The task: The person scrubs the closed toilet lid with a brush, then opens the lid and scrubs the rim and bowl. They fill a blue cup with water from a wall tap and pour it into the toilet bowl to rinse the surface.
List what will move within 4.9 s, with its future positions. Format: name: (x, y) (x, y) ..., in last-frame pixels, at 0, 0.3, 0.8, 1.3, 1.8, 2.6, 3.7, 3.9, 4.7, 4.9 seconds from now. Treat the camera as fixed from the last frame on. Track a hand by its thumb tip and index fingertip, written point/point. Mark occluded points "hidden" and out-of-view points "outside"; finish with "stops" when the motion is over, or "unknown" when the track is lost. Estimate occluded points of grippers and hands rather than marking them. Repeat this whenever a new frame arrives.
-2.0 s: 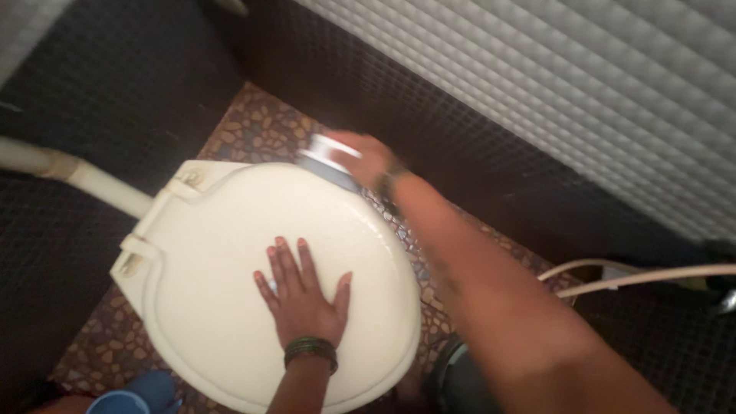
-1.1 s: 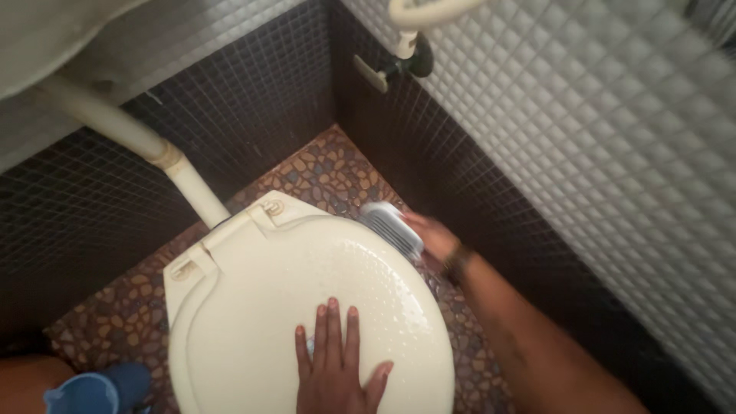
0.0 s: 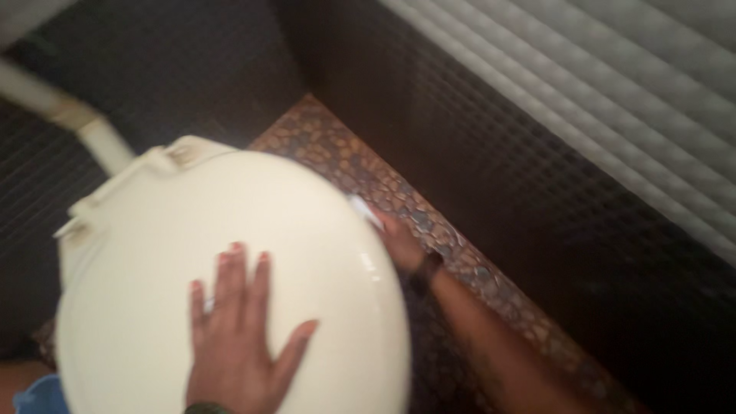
white hand scrub brush: (365, 212) (371, 252) (373, 284) hidden hidden hidden hidden hidden hidden hidden
left hand: (307, 324)/(256, 258) (291, 328)/(243, 263) (292, 332)/(242, 274) (304, 333)/(255, 272) (310, 329)/(257, 266) (307, 327)/(256, 268) (315, 339)/(261, 270) (315, 316)/(262, 251) (312, 322)/(260, 258) (312, 326)/(261, 259)
right hand: (371, 225)/(365, 214) (370, 254)/(360, 235) (364, 288)/(357, 266) (344, 269)/(335, 252) (317, 239)/(308, 226) (344, 272)/(336, 260) (349, 284)/(340, 272) (348, 292)/(339, 281) stops

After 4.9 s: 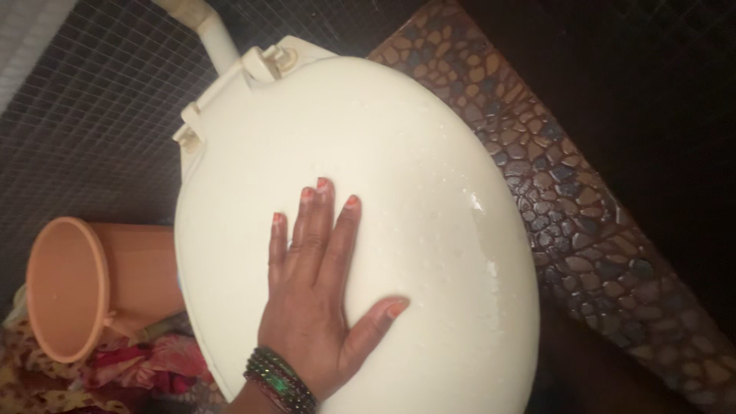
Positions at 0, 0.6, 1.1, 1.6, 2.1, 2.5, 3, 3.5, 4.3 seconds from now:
white hand scrub brush: hidden hidden hidden hidden (511, 249) (535, 232) (559, 303) (413, 68) (528, 166)
left hand: (397, 297)/(343, 202) (395, 292)/(340, 199) (402, 290)/(352, 196) (405, 283)/(353, 192) (403, 275)/(346, 186) (404, 277)/(346, 187) (405, 274)/(350, 182) (394, 281)/(334, 187) (400, 268)/(337, 181)
right hand: (439, 255)/(430, 242) (445, 264)/(435, 250) (443, 312)/(429, 300) (465, 315)/(451, 301) (525, 263)/(534, 222) (559, 232)/(558, 183) (556, 315)/(602, 242) (413, 75)/(396, 33) (528, 171)/(537, 109)

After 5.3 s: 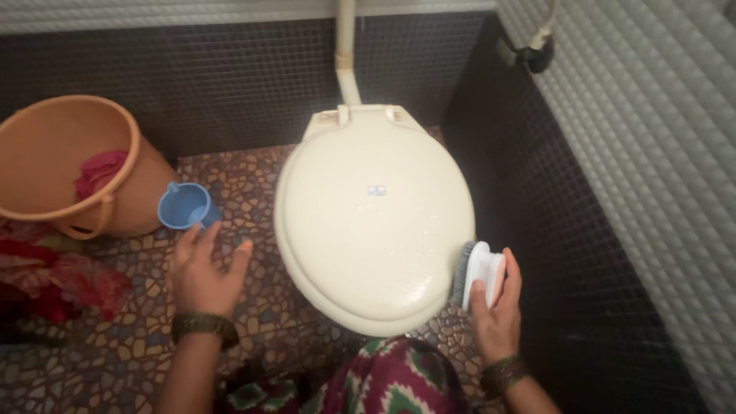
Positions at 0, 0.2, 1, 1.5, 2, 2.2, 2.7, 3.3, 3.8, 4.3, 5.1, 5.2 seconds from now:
white hand scrub brush: (480, 275) (500, 264) (499, 284) (501, 280) (517, 275) (467, 258) (414, 133) (283, 308) (294, 130) (437, 296) (359, 120) (410, 126)
cream toilet lid: (378, 216) (378, 216) (378, 215) (375, 52) (356, 44) (347, 41) stops
left hand: (255, 247)/(227, 225) (280, 263)/(270, 263) (400, 318)/(389, 288) outside unknown
right hand: (483, 289)/(514, 262) (500, 264)/(516, 253) (506, 282)/(506, 276) (512, 282)/(510, 271) (527, 281)/(530, 268) (467, 261)/(492, 228) (415, 145)/(428, 115) (305, 302)/(273, 271) (300, 146)/(297, 112) (468, 300)/(413, 280) (368, 132)/(367, 105) (413, 137)/(414, 109)

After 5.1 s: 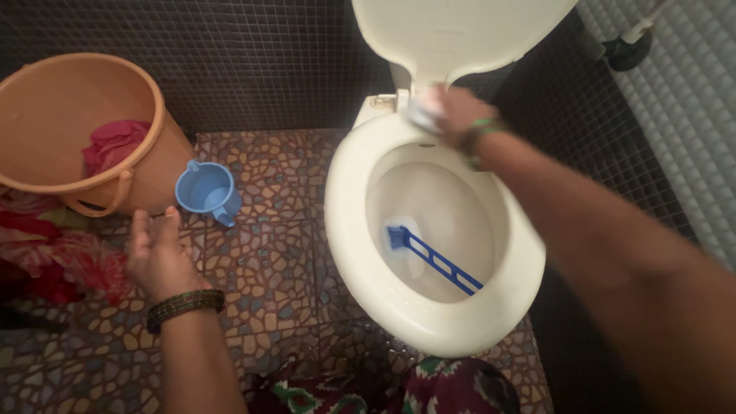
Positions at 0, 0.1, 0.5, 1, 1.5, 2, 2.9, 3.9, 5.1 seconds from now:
white hand scrub brush: (425, 112) (482, 122) (511, 287) (524, 227) (397, 319) (490, 278) (500, 288) (678, 290) (413, 105)
cream toilet seat: (436, 230) (436, 230) (436, 230) (436, 230) (436, 230) (436, 230) (435, 230) outside outside
left hand: (177, 212)/(146, 206) (177, 211)/(147, 206) (192, 210)/(163, 207) (209, 205)/(185, 197) (311, 222)/(308, 246) (339, 230)/(330, 261) (340, 234)/(344, 274) outside (241, 178)/(235, 184)
right hand: (435, 125)/(435, 95) (486, 134)/(487, 104) (525, 299)/(511, 268) (531, 242)/(534, 208) (436, 336)/(425, 301) (498, 297)/(504, 264) (509, 298)/(531, 262) (685, 300)/(714, 275) (401, 113)/(431, 105)

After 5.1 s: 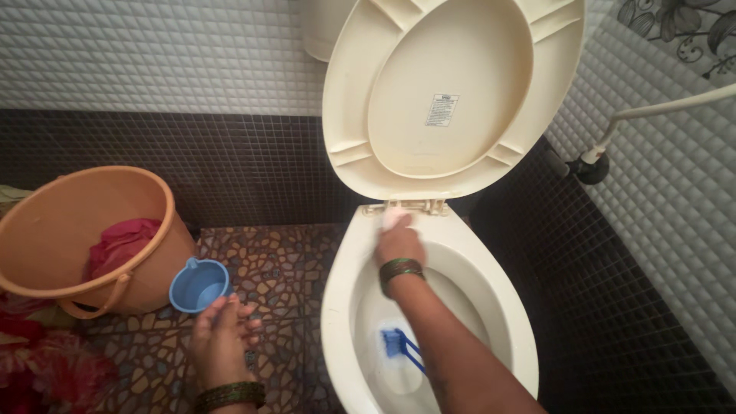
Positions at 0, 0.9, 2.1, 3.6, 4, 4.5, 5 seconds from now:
white hand scrub brush: (396, 220) (327, 298) (537, 410) (459, 227) (535, 401) (435, 219) (344, 233)
left hand: (232, 298)/(226, 301) (216, 308)/(225, 308) (195, 314)/(207, 314) (200, 315)/(212, 316) (207, 310)/(217, 310) (220, 307)/(228, 306) (231, 304)/(237, 305)
right hand: (385, 228)/(412, 219) (340, 314)/(343, 278) (556, 410)/(519, 377) (463, 240)/(472, 220) (531, 405)/(537, 378) (436, 231)/(453, 211) (349, 249)/(367, 222)

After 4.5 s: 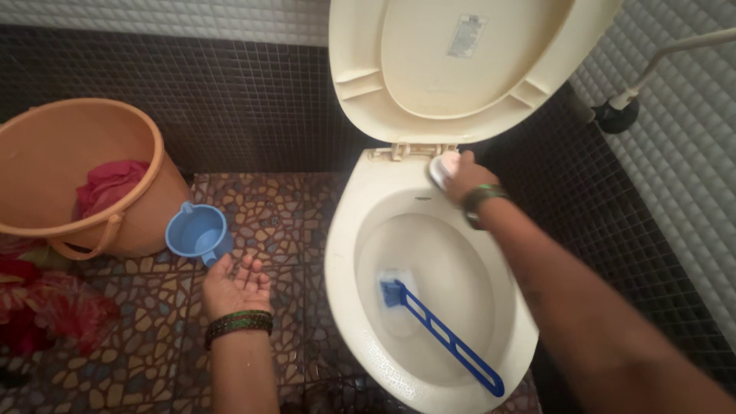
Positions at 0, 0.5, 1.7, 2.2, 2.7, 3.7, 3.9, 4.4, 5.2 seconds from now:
white hand scrub brush: (447, 169) (352, 182) (378, 171) (373, 158) (365, 158) (356, 162) (354, 173) (345, 338) (331, 294)
blue plastic mug: (198, 233) (198, 233) (198, 233) (196, 221) (187, 229) (252, 244) (268, 233) (248, 214) (239, 212)
left hand: (225, 256)/(233, 256) (236, 254)/(243, 255) (220, 260)/(219, 264) (231, 251)/(221, 233) (223, 270)/(211, 264) (309, 285)/(285, 281) (299, 266)/(289, 275) (272, 243)/(274, 249) (266, 245)/(266, 248)
right hand: (449, 181)/(467, 161) (358, 199)/(376, 171) (369, 183)/(392, 159) (375, 170)/(394, 147) (367, 170)/(384, 153) (357, 176)/(372, 154) (355, 192)/(371, 165) (371, 351)/(362, 313) (350, 316)/(358, 294)

